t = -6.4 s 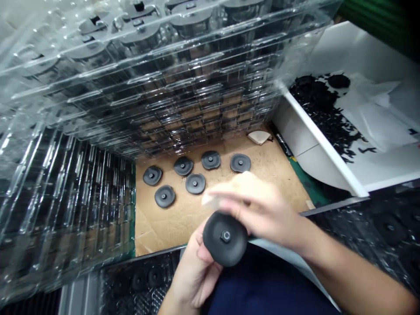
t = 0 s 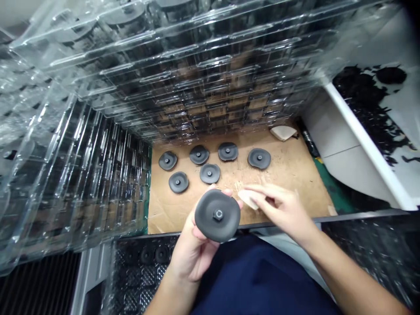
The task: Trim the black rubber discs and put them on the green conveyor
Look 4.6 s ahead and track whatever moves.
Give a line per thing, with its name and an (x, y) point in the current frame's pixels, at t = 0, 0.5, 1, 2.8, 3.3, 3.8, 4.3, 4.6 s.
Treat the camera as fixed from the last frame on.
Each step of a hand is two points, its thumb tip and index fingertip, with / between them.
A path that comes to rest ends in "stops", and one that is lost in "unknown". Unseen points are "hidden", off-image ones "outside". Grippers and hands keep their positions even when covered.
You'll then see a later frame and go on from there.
black rubber disc: (217, 215) (226, 221) (235, 228) hidden (228, 217) (247, 261) (232, 239) (239, 225)
cream wedge-shaped sponge pad: (249, 199) (208, 202) (236, 200) (225, 222) (250, 231) (235, 226) (241, 188) (241, 188)
right hand: (250, 198)/(242, 192) (229, 224)/(207, 211) (266, 198)/(241, 202) (257, 231)/(233, 208) (255, 232)/(235, 226) (240, 233)/(220, 239) (254, 192)/(240, 189) (254, 204)/(240, 205)

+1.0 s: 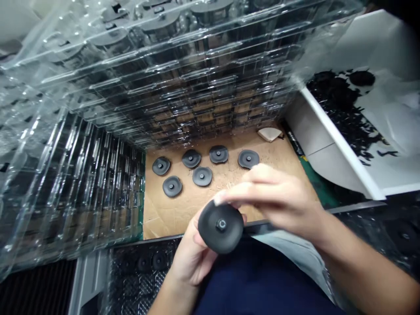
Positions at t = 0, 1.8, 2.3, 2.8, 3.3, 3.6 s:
black rubber disc: (220, 226) hidden (216, 217) (232, 256) (218, 237) (229, 224)
cream wedge-shaped sponge pad: (220, 199) (206, 219) (234, 228) (220, 224) (232, 189) (232, 189)
right hand: (245, 196)/(225, 201) (234, 225)/(213, 206) (238, 228)/(220, 224) (224, 230)/(206, 237) (244, 192)/(230, 190) (244, 204)/(231, 206)

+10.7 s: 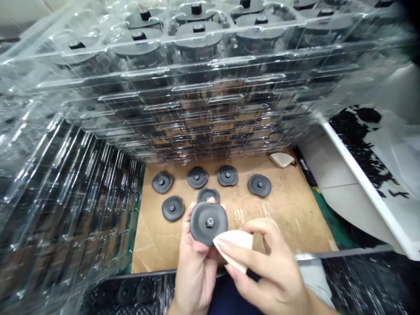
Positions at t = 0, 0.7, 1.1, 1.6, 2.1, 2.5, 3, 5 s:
black rubber disc: (209, 223) (219, 234) (225, 245) (225, 236) (225, 244) (225, 255) (219, 259) hidden
cream wedge-shaped sponge pad: (235, 247) (237, 205) (250, 229) (251, 218) (252, 237) (268, 223) (253, 272) (227, 264)
left hand: (206, 230)/(196, 204) (198, 243)/(208, 210) (204, 248)/(216, 214) (214, 246)/(212, 211) (234, 271)/(199, 232) (234, 276)/(200, 232) (220, 274)/(202, 228) unknown
right hand: (236, 239)/(222, 228) (246, 230)/(229, 226) (255, 241)/(239, 241) (259, 248)/(242, 243) (257, 265)/(239, 257) (263, 252)/(246, 236) (266, 278)/(248, 258) (260, 255)/(235, 264)

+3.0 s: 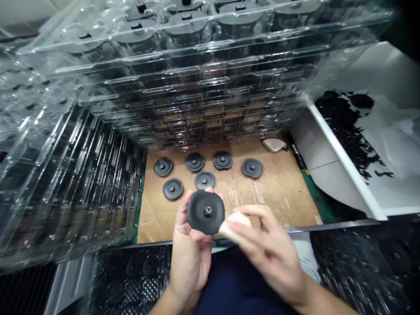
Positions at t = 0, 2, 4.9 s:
cream wedge-shaped sponge pad: (235, 225) (214, 209) (219, 206)
right hand: (245, 228)/(231, 213) (237, 204)/(218, 214) (229, 220)/(209, 221)

